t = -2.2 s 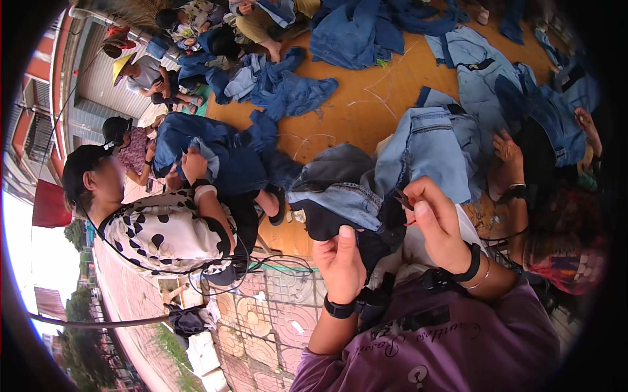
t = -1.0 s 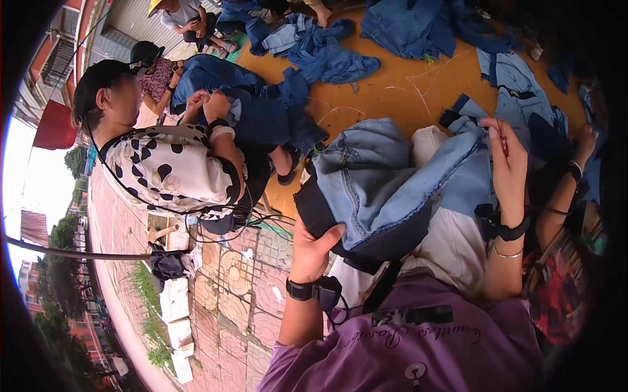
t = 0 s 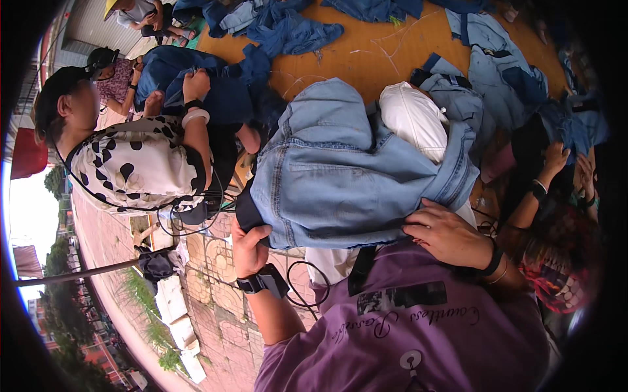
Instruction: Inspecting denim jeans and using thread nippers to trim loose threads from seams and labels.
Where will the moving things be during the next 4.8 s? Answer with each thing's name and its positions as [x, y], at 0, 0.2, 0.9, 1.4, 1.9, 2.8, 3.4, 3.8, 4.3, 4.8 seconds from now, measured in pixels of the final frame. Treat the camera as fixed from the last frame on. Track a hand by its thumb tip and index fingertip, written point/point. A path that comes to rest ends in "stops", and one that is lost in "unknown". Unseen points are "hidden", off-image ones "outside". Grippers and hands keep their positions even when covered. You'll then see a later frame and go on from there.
light blue jeans with black waistband: [348, 181] [347, 185] [350, 192] [359, 183] [357, 197] [354, 200] [370, 162] [355, 156] [376, 157] [375, 145]
red-handled thread nippers: [416, 236] [413, 244] [409, 194] [421, 175] [389, 197] [425, 163] [400, 84] [392, 95] [375, 233] [428, 163]
left hand: [266, 230]/[256, 200] [270, 237]/[264, 210] [293, 210]/[283, 192] [353, 241]/[354, 229] [327, 206]/[325, 192] [279, 228]/[280, 220] [343, 240]/[345, 208] [333, 210]/[323, 179] [362, 204]/[353, 182] [347, 189]/[344, 162]
right hand: [418, 242]/[408, 231] [416, 249]/[407, 238] [411, 200]/[408, 191] [422, 180]/[419, 170] [387, 199]/[396, 187] [406, 162]/[413, 162] [380, 80]/[388, 78] [380, 98]/[388, 91] [382, 235]/[371, 225] [416, 173]/[420, 156]

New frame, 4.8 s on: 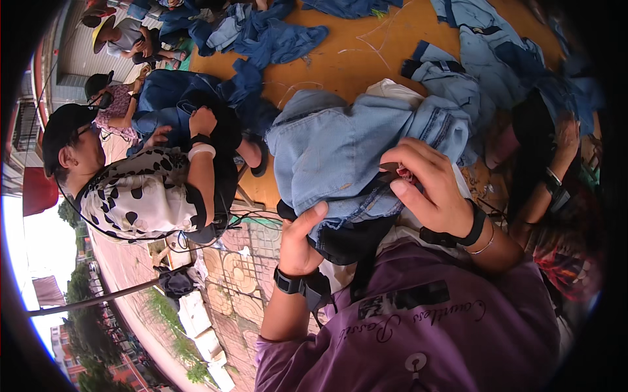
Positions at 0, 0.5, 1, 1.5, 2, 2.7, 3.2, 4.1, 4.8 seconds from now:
light blue jeans with black waistband: [348, 157] [354, 140] [356, 134] [357, 143] [331, 159] [334, 152] [324, 165] [319, 189] [327, 206]
red-handled thread nippers: [400, 172] [377, 170] [379, 162] [406, 148] [406, 195] [393, 185] [383, 196] [372, 217] [377, 232]
left hand: [322, 206]/[320, 176] [327, 202]/[328, 173] [331, 196]/[331, 165] [299, 207]/[315, 170] [297, 225]/[289, 177] [349, 213]/[328, 164] [342, 226]/[322, 176] [336, 240]/[318, 196] [344, 251]/[330, 214]
right hand: [388, 184]/[392, 165] [371, 181]/[386, 165] [373, 173]/[394, 161] [399, 156]/[410, 150] [383, 213]/[401, 189] [390, 207]/[411, 175] [380, 219]/[408, 186] [372, 233]/[396, 210] [373, 251]/[395, 227]

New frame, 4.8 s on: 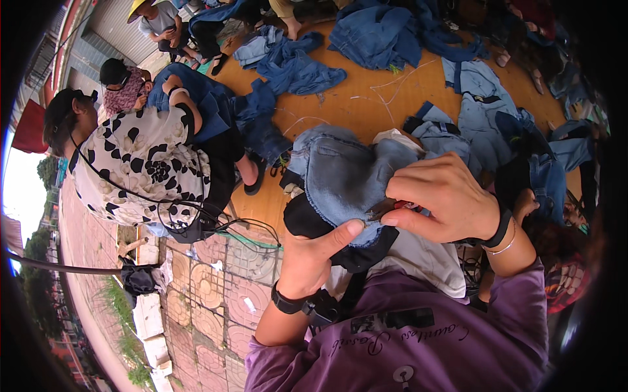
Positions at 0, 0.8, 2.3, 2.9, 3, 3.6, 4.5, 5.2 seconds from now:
light blue jeans with black waistband: [351, 181] [348, 208] [343, 201] [343, 206] [343, 206] [359, 207] [366, 208] [369, 206]
red-handled thread nippers: [392, 206] [405, 215] [383, 234] [380, 245] [381, 245] [457, 134] [402, 241] [405, 245]
left hand: [360, 223]/[351, 191] [342, 245]/[337, 212] [349, 236]/[343, 205] [348, 242]/[343, 211] [348, 242]/[343, 211] [306, 246]/[304, 216] [289, 242]/[297, 224] [350, 282]/[337, 245]
right hand: [388, 222]/[407, 203] [393, 226]/[413, 218] [377, 250]/[405, 234] [374, 258]/[403, 243] [374, 257]/[404, 243] [449, 132]/[461, 141] [400, 251]/[411, 245] [397, 254]/[405, 239]

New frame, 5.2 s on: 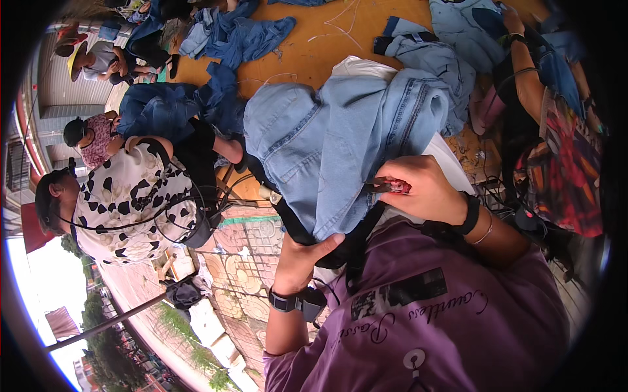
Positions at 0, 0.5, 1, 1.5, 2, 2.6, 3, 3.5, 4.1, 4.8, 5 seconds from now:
light blue jeans with black waistband: [334, 152] [331, 140] [330, 152] [328, 159] [324, 180] [312, 199] [300, 204] [284, 209] [278, 205] [296, 165] [299, 154]
red-handled thread nippers: [386, 185] [379, 180] [397, 192] [380, 200] [374, 227] [394, 230] [354, 259] [358, 260] [337, 256] [381, 174] [353, 192]
left hand: [336, 242]/[315, 203] [324, 194]/[316, 170] [321, 205]/[306, 176] [321, 218]/[315, 182] [315, 243]/[309, 202] [302, 262]/[291, 220] [291, 273]/[282, 228] [275, 278]/[266, 235] [269, 278]/[259, 230] [269, 241]/[261, 196] [279, 224]/[274, 181]
right hand: [379, 198]/[383, 178] [368, 190]/[376, 174] [384, 206]/[392, 186] [374, 214]/[388, 193] [369, 239]/[384, 221] [373, 243]/[392, 225] [345, 268]/[366, 256] [335, 273]/[358, 257] [326, 267]/[349, 253] [362, 177]/[381, 166] [339, 206]/[357, 188]

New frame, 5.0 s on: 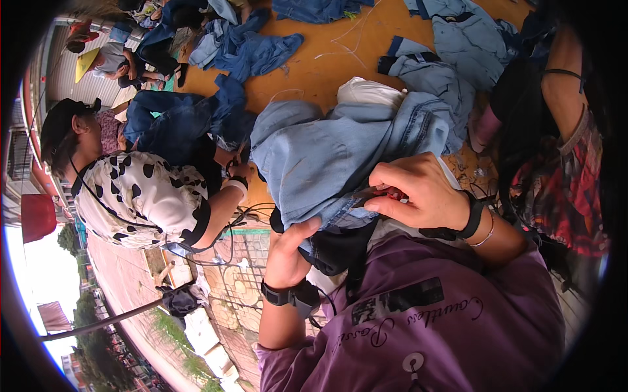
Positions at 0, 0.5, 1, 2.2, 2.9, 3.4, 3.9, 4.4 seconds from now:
light blue jeans with black waistband: [334, 162] [334, 148] [329, 160] [314, 159] [159, 53] [278, 145] [265, 199] [310, 188]
red-handled thread nippers: [381, 194] [391, 169] [405, 115] [361, 87] outside [428, 53] [476, 71] [415, 161]
left hand: [314, 222]/[308, 185] [314, 207]/[312, 173] [293, 210]/[304, 181] [244, 185]/[263, 181] [70, 153]/[78, 119] [109, 156]/[126, 132] [73, 195]/[100, 180] [201, 225]/[215, 220]
right hand: [369, 206]/[385, 191] [377, 177]/[390, 171] [392, 118]/[398, 105] [355, 107]/[347, 89] outside [402, 72]/[396, 66] [436, 74]/[430, 64] [410, 163]/[409, 172]

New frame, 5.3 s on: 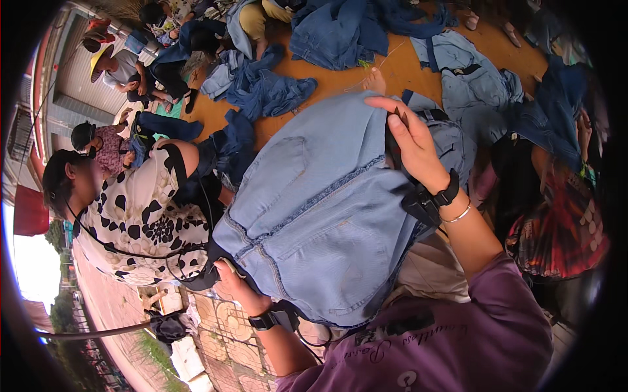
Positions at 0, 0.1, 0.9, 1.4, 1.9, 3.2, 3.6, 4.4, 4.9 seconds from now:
light blue jeans with black waistband: [319, 211] [319, 207] [330, 182] [330, 194] [335, 190] [340, 178] [343, 176] [327, 193] [351, 195]
red-handled thread nippers: [397, 115] [388, 111] [342, 226] [369, 230] [365, 228] [313, 251] [318, 246] [332, 231] [325, 134]
left hand: [212, 264]/[223, 251] [219, 254]/[229, 244] [264, 242]/[274, 223] [298, 253]/[249, 242] [318, 259]/[312, 255] [302, 253]/[295, 247] [307, 264]/[306, 259] [303, 259]/[284, 239] [304, 214]/[285, 170]
right hand: [394, 116]/[373, 106] [383, 112]/[366, 102] [332, 243]/[324, 228] [346, 252]/[353, 244] [350, 255]/[344, 227] [345, 265]/[319, 236] [342, 267]/[322, 239] [334, 243]/[314, 209] [307, 161]/[318, 162]

